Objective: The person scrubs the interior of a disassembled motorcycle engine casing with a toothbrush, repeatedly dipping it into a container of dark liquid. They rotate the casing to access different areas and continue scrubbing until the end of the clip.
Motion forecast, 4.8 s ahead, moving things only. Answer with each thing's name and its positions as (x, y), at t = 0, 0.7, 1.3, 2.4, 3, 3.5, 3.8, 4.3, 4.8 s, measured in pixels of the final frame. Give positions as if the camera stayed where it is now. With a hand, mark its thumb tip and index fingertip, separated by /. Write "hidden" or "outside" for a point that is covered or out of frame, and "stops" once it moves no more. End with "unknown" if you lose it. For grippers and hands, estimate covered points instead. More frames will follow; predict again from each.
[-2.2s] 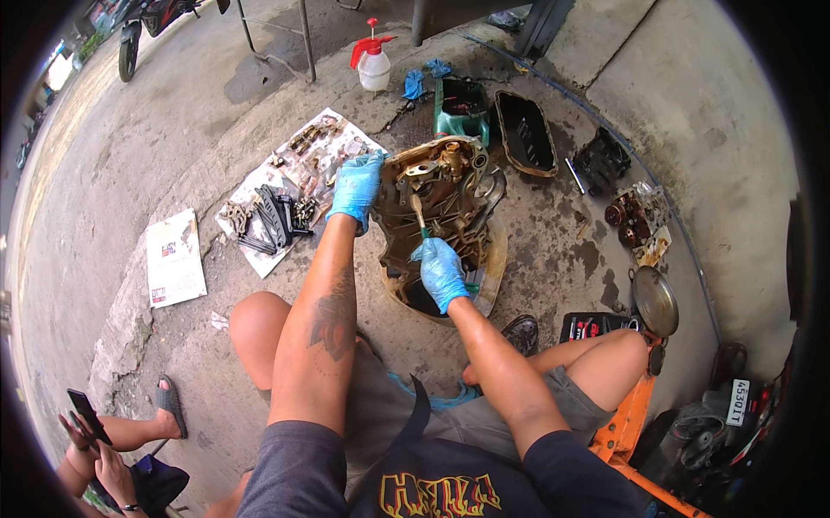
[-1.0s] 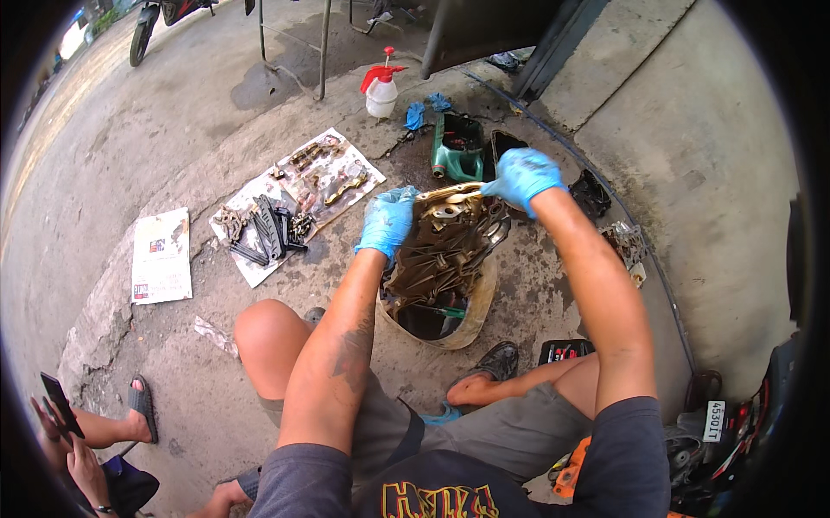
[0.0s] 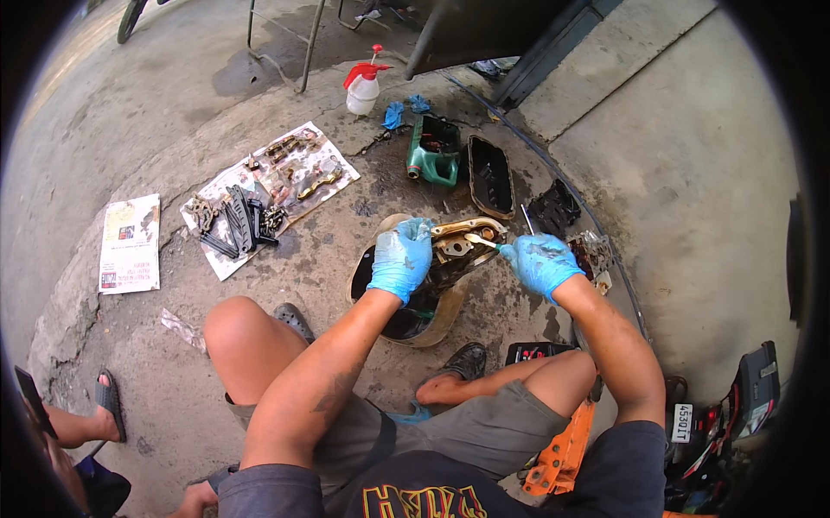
oily metal engine casing: (454, 253) (478, 269) (478, 267) (452, 251) (463, 259) (455, 255) stops
small scrubbing brush: (488, 243) (493, 276) (488, 276) (426, 320) (405, 316) (386, 313) (386, 313) (386, 313) hidden
green-handled screwdriver: hidden hidden hidden hidden (400, 323) (449, 299) (543, 288) (529, 279) (526, 259)
left hand: (425, 225)/(425, 230) (450, 262)/(450, 263) (447, 265)/(449, 262) (426, 223)/(421, 222) (428, 236)/(429, 236) (434, 233)/(424, 231) (439, 227)/(429, 228) stops
right hand: (495, 256)/(515, 266) (479, 286)/(468, 293) (475, 281)/(473, 287) (440, 323)/(446, 322) (408, 328)/(408, 324) (474, 308)/(472, 305) (553, 309)/(552, 287) (540, 293)/(542, 266) (535, 266)/(530, 240)

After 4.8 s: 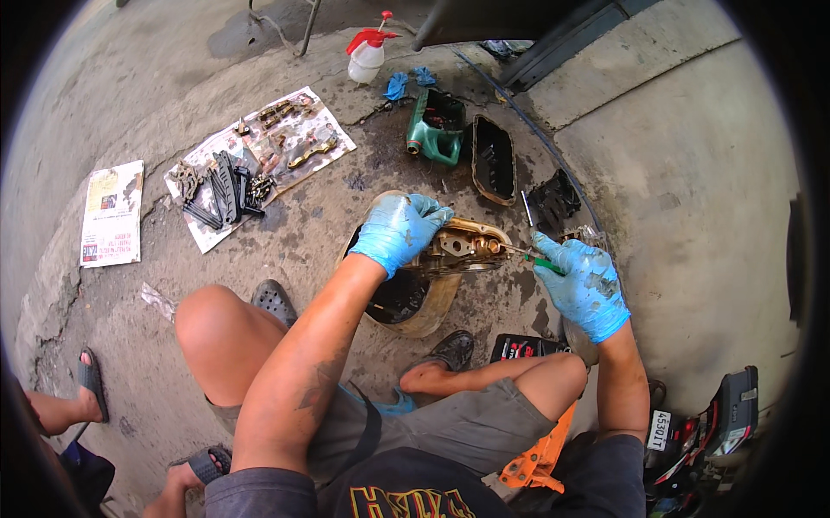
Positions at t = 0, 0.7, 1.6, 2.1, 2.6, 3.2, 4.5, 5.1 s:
green-handled screwdriver: (534, 259) (532, 275) (445, 283) (425, 267) (419, 288) (416, 278) (417, 301) (401, 302)
left hand: (444, 214)/(432, 212) (445, 212)/(429, 210) (446, 213)/(431, 211) (438, 209)/(428, 213) (435, 214)/(418, 213) (430, 213)/(422, 215) (442, 197)/(430, 199) (441, 203)/(427, 206)
right hand: (542, 268)/(541, 240) (541, 291)/(544, 265) (454, 288)/(446, 256) (424, 279)/(432, 248) (425, 287)/(429, 255) (408, 275)/(432, 251) (411, 307)/(406, 300) (396, 304)/(394, 303)

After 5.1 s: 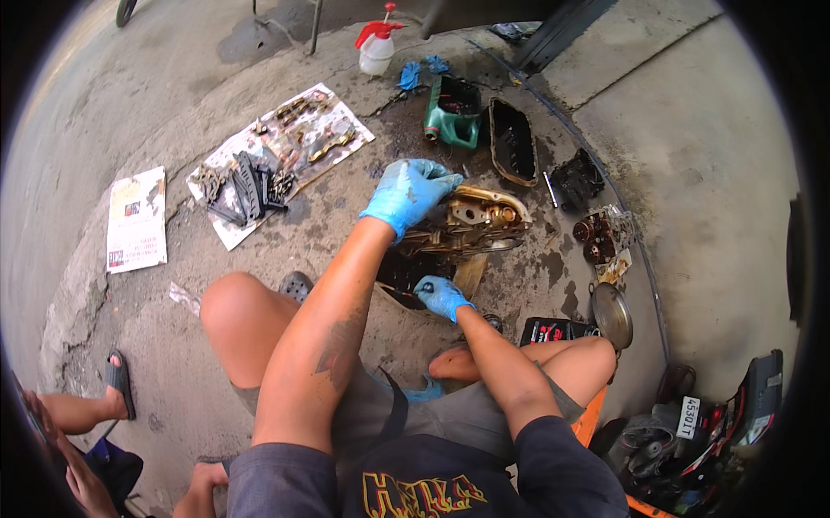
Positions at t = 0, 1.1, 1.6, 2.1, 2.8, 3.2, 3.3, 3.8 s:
oily metal engine casing: (467, 220) (477, 224) (477, 225) (471, 226) (487, 235) (478, 226) stops
green-handled screwdriver: (427, 287) (425, 250) (414, 245) (425, 227) (443, 250) (443, 261) (432, 268) (443, 257)
left hand: (457, 181)/(444, 186) (444, 187)/(437, 192) (437, 186)/(428, 191) (421, 184)/(415, 185) (444, 215)/(439, 218) (443, 208)/(435, 211) stops
right hand: (422, 290)/(420, 289) (415, 244)/(435, 239) (425, 241)/(435, 233) (402, 256)/(424, 215) (412, 272)/(441, 246) (417, 280)/(446, 252) (411, 285)/(440, 254) (417, 278)/(445, 252)

